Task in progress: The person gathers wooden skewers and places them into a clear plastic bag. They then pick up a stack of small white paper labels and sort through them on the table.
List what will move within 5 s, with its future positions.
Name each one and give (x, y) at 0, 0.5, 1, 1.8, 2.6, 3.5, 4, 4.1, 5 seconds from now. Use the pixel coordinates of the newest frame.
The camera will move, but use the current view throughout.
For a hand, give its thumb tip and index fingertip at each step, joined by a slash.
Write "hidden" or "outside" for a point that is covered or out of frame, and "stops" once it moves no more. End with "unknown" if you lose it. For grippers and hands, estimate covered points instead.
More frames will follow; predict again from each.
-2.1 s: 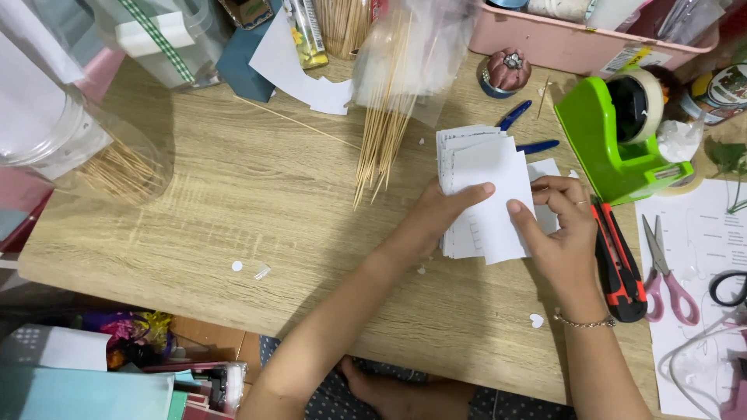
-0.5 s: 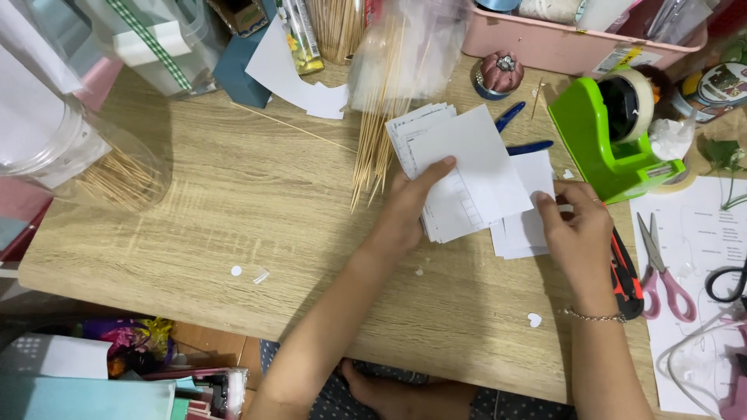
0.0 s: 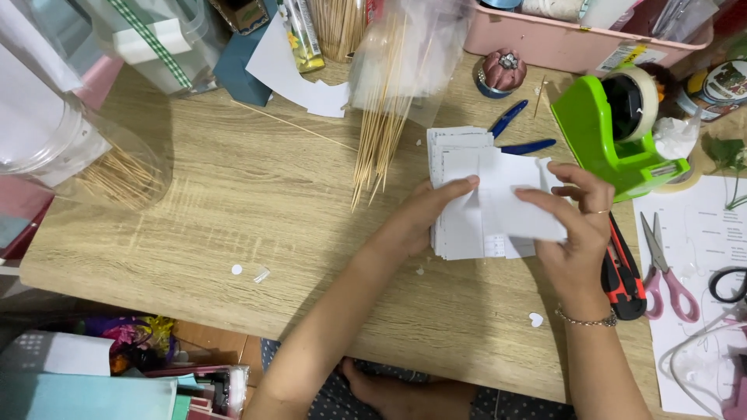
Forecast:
stack of white paper labels: (460, 194) (458, 191) (469, 197) (437, 175) (457, 190) (460, 195) (452, 195) (452, 195) (448, 177)
white paper slip with printed text: hidden hidden hidden (487, 179) (548, 188) (531, 202) (568, 164) (571, 177) (521, 189)
left hand: (482, 175)/(474, 182) (480, 169)/(468, 181) (494, 179)/(482, 182) (459, 166)/(444, 162) (470, 175)/(485, 172) (483, 189)/(482, 169) (470, 181)/(480, 181) (467, 179)/(481, 184) (475, 181)/(465, 162)
right hand: (532, 203)/(523, 192) (527, 206)/(544, 166) (505, 207)/(522, 178) (554, 196)/(537, 184) (563, 188)/(584, 169) (544, 194)/(556, 200) (588, 184)/(599, 176) (583, 186)/(595, 178) (543, 199)/(533, 192)

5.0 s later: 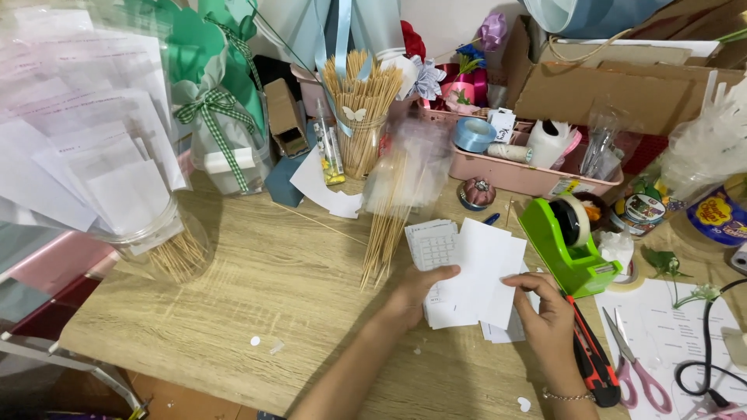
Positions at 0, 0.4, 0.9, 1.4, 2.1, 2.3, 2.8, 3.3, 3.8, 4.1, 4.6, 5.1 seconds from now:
stack of white paper labels: (439, 268) (429, 263) (431, 264) (446, 277) (445, 277) (444, 280) (446, 276) (483, 282) (486, 294) (487, 282) (450, 270) (448, 279)
small pile of white paper labels: (508, 321) (508, 321) (508, 321) (508, 321) (508, 321) (508, 321) (508, 321) (508, 321) (508, 321) (508, 321) (488, 265) (481, 272)
white paper slip with printed text: (496, 280) (535, 271) (514, 293) hidden hidden hidden hidden hidden hidden hidden hidden hidden
narrow blank white paper slip: (476, 266) (464, 258) (468, 261) (497, 272) (522, 274) (489, 286) (501, 295) hidden hidden hidden hidden hidden
left hand: (460, 271)/(452, 258) (449, 261)/(442, 251) (451, 264)/(436, 256) (464, 277)/(462, 262) (462, 263)/(459, 267) (455, 250)/(457, 265) (450, 253)/(446, 265) (497, 296)/(493, 296) (491, 303)/(482, 269) (483, 294)/(479, 267) (455, 272)/(453, 256) (446, 274)/(454, 271)
right hand: (514, 288)/(506, 283) (548, 277)/(556, 274) (489, 297)/(491, 273) (511, 284)/(516, 284) (526, 280)/(524, 270) (491, 296)/(492, 282) (505, 285)/(499, 276) (474, 304)/(475, 298) (483, 305)/(494, 269) (486, 313)/(491, 272) (489, 297)/(506, 269) (514, 306)/(508, 278)

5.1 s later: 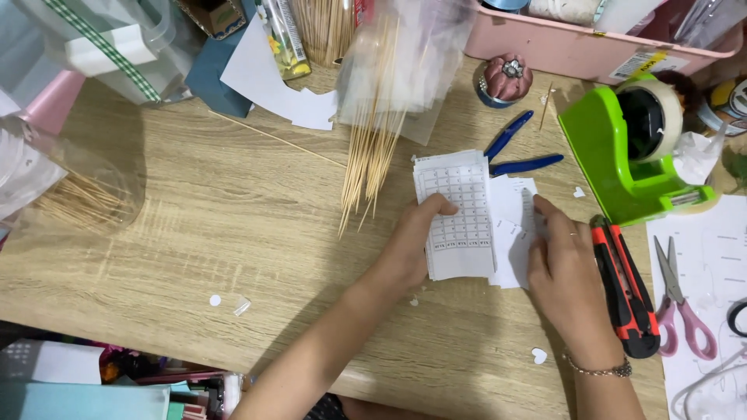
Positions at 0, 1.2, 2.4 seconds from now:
stack of white paper labels: (456, 215) (427, 195) (473, 231)
left hand: (455, 209)/(466, 201) (425, 179)/(437, 174) (473, 219)/(476, 207)
right hand: (544, 246)/(539, 208) (490, 266)/(477, 240) (520, 234)/(526, 202)

